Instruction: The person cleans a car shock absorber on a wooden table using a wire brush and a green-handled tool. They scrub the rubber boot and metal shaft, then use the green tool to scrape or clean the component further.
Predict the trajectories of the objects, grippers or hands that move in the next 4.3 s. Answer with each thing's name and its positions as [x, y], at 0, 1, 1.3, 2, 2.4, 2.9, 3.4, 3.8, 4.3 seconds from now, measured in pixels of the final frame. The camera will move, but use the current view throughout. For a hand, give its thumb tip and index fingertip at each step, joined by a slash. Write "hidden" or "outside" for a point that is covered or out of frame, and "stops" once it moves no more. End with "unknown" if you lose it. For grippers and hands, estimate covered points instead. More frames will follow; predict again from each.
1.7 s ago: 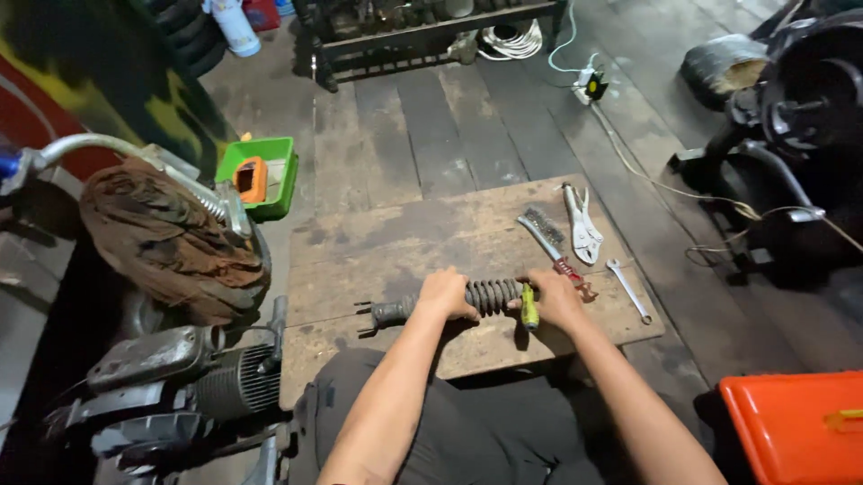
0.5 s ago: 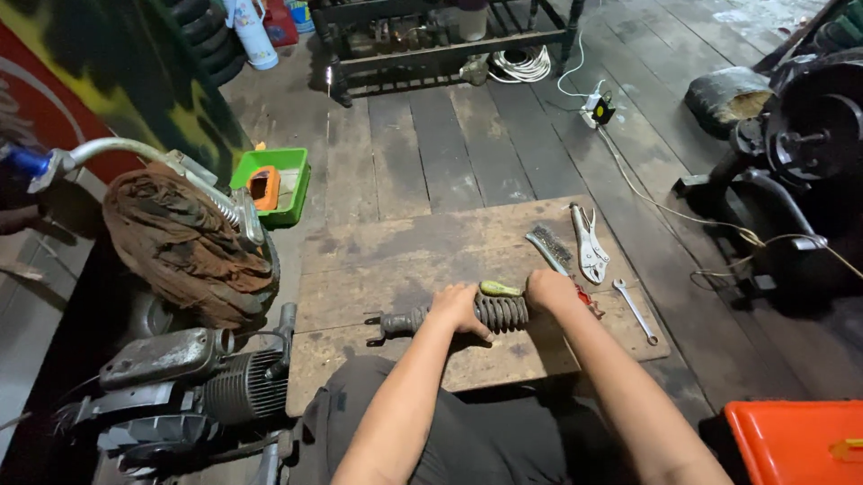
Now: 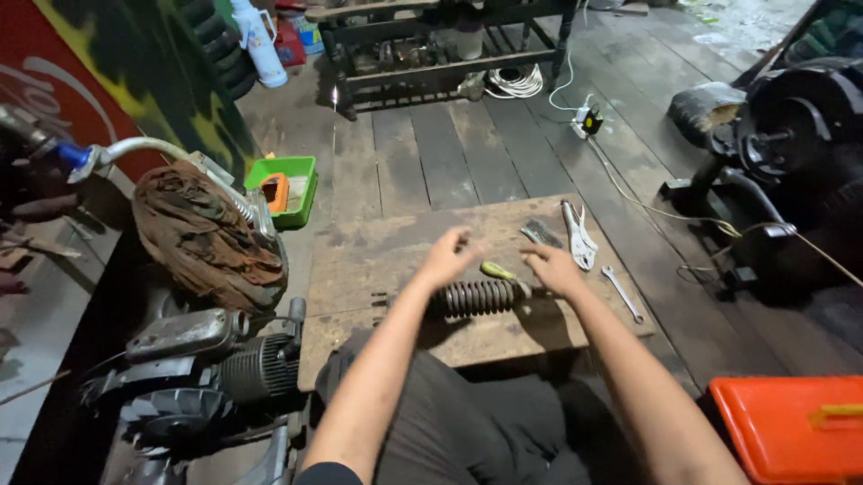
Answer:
left hand: [488, 245]/[474, 231] [415, 179]/[419, 184] [460, 49]/[459, 80] outside/[424, 17] [381, 77]/[376, 100] [382, 343]/[384, 368] outside outside outside
right hand: [517, 258]/[513, 252] [509, 197]/[502, 176] [543, 80]/[534, 74] [617, 7]/[607, 6] [626, 12]/[610, 19] [562, 348]/[563, 326] [513, 471]/[527, 465] outside outside

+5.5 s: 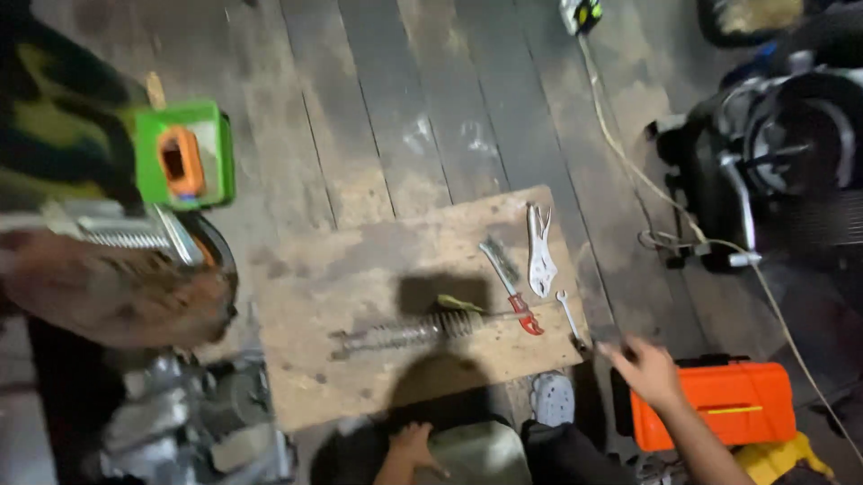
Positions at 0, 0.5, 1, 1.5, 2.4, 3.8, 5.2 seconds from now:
green-handled screwdriver: [458, 304] [458, 304] [458, 304] [458, 304] [458, 304] [514, 298] hidden
right hand: [603, 351]/[620, 361] [484, 273]/[474, 253] [487, 231]/[477, 206] [485, 273]/[488, 243] [469, 285]/[478, 268] [495, 309]/[498, 290] [480, 332]/[475, 311]

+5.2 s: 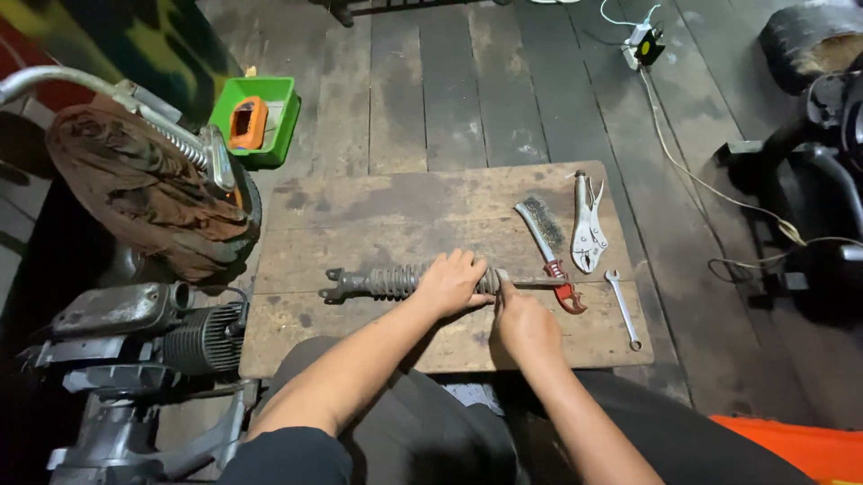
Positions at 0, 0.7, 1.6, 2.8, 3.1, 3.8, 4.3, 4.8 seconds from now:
left hand: [492, 302]/[477, 270] [495, 313]/[485, 280] [497, 321]/[485, 285] [491, 299]/[489, 261] [492, 297]/[489, 261] [491, 290]/[492, 253] [491, 291]/[487, 262] [493, 292]/[486, 262]
right hand: [509, 305]/[504, 287] [507, 321]/[506, 297] [512, 324]/[507, 309] [507, 316]/[508, 297] [508, 308]/[508, 290] stops

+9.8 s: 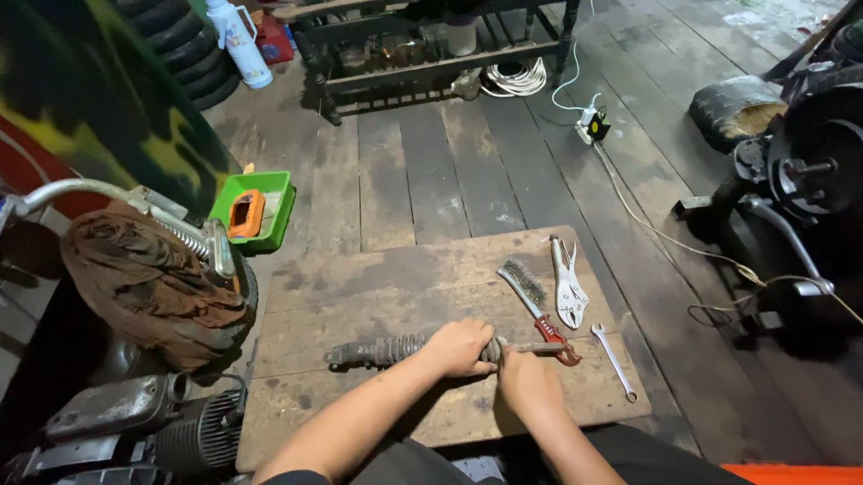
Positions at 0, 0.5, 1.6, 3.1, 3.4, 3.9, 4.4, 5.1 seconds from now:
green-handled screwdriver: hidden hidden hidden hidden hidden hidden [528, 386] [554, 319]
right hand: [510, 360]/[509, 360] [505, 358]/[506, 351] [505, 368]/[505, 351] [506, 364]/[507, 355] [507, 364]/[510, 358] [506, 365]/[508, 357] [520, 356]/[508, 342] [521, 316]/[514, 335]

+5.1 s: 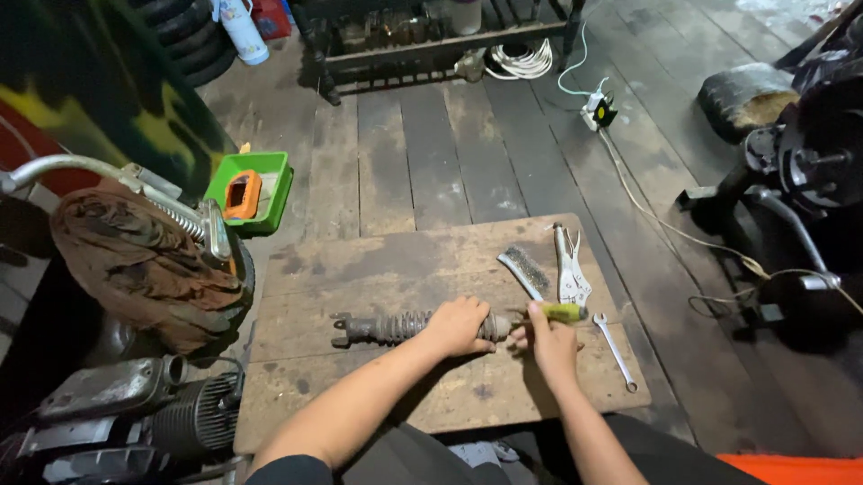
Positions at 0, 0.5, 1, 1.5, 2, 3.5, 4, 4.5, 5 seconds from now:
green-handled screwdriver: [557, 311] [557, 315] [544, 346] [546, 363] [555, 347] [549, 353] [541, 352] [535, 361] [532, 371]
right hand: [523, 307]/[515, 326] [512, 312]/[524, 324] [503, 327]/[508, 325] [509, 338]/[510, 334] [510, 327]/[512, 324] [513, 326]/[515, 330] [507, 329]/[507, 327] [505, 333]/[505, 328] [504, 340]/[504, 333]

